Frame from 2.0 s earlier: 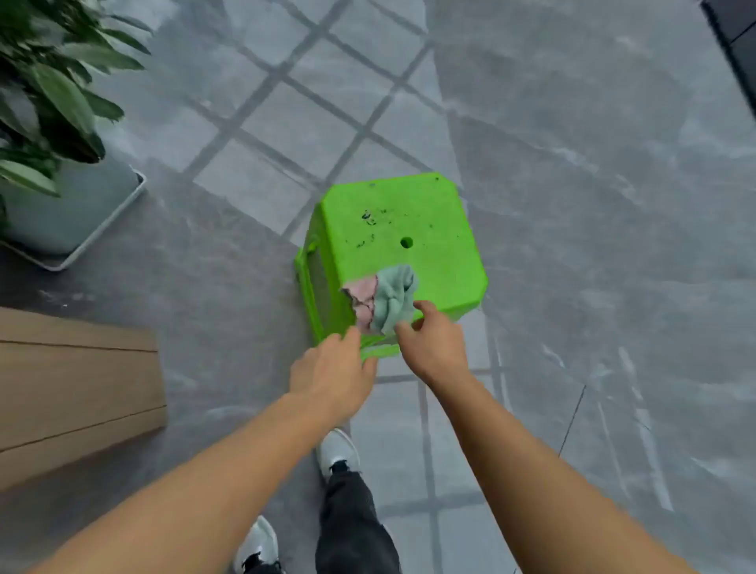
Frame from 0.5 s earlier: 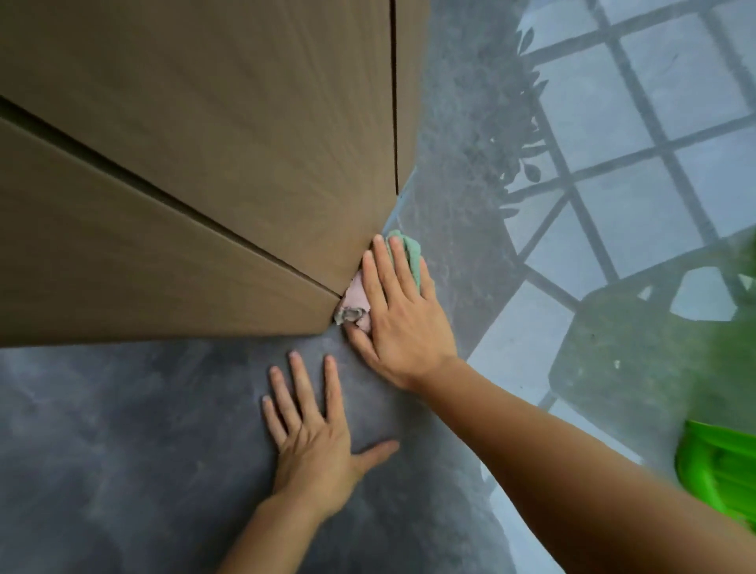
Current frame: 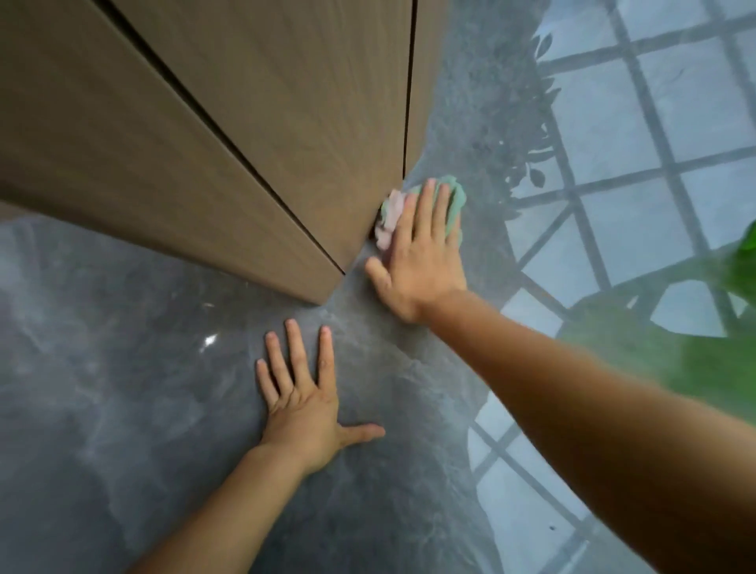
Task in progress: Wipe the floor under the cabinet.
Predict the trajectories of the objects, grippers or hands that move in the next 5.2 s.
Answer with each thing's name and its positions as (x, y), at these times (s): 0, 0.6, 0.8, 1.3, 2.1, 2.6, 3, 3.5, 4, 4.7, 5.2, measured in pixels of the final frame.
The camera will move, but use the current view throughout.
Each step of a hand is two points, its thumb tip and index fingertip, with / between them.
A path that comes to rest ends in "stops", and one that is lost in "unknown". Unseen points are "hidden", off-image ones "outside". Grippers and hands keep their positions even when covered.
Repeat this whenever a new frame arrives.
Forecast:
pink and green rag: (419, 213) (461, 162) (384, 267) (324, 341) (167, 271) (209, 297) (166, 269) (202, 288) (377, 310) (364, 325) (364, 298)
left hand: (388, 426)/(313, 325) (387, 426)/(311, 322) (389, 431)/(301, 325) (290, 419)/(227, 384) (284, 419)/(231, 386) (281, 414)/(228, 385) (276, 416)/(226, 386) (282, 416)/(224, 385) stops
right hand: (370, 257)/(419, 200) (439, 184)/(461, 136) (365, 320)/(376, 252) (309, 398)/(308, 326) (169, 309)/(144, 257) (203, 349)/(182, 291) (175, 324)/(144, 269) (196, 340)/(174, 295) (391, 347)/(355, 308) (394, 358)/(346, 332) (351, 389)/(339, 295)

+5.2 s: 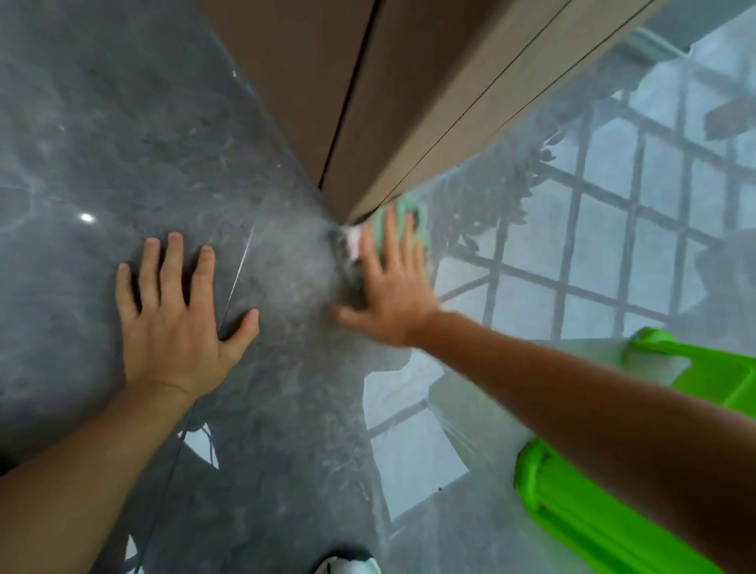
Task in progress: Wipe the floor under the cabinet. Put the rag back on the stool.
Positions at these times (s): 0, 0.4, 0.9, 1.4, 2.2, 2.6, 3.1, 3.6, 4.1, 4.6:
pink and green rag: (380, 239) (450, 210) (316, 269) (159, 50) (185, 85) (350, 291) (359, 242) (549, 187) (450, 229) hidden
left hand: (250, 307)/(197, 247) (251, 306)/(199, 247) (248, 307)/(201, 248) (244, 304)/(200, 251) (243, 301)/(202, 251) (238, 301)/(200, 247) (237, 305)/(200, 251) (262, 272)/(232, 252) (382, 281)/(367, 275) unknown
right hand: (331, 311)/(359, 225) (453, 247)/(447, 192) (281, 340)/(305, 263) (146, 100)/(148, 26) (173, 137)/(177, 72) (352, 327)/(337, 289) (305, 293)/(345, 235) (507, 250)/(522, 231) (395, 329)/(382, 323) unknown

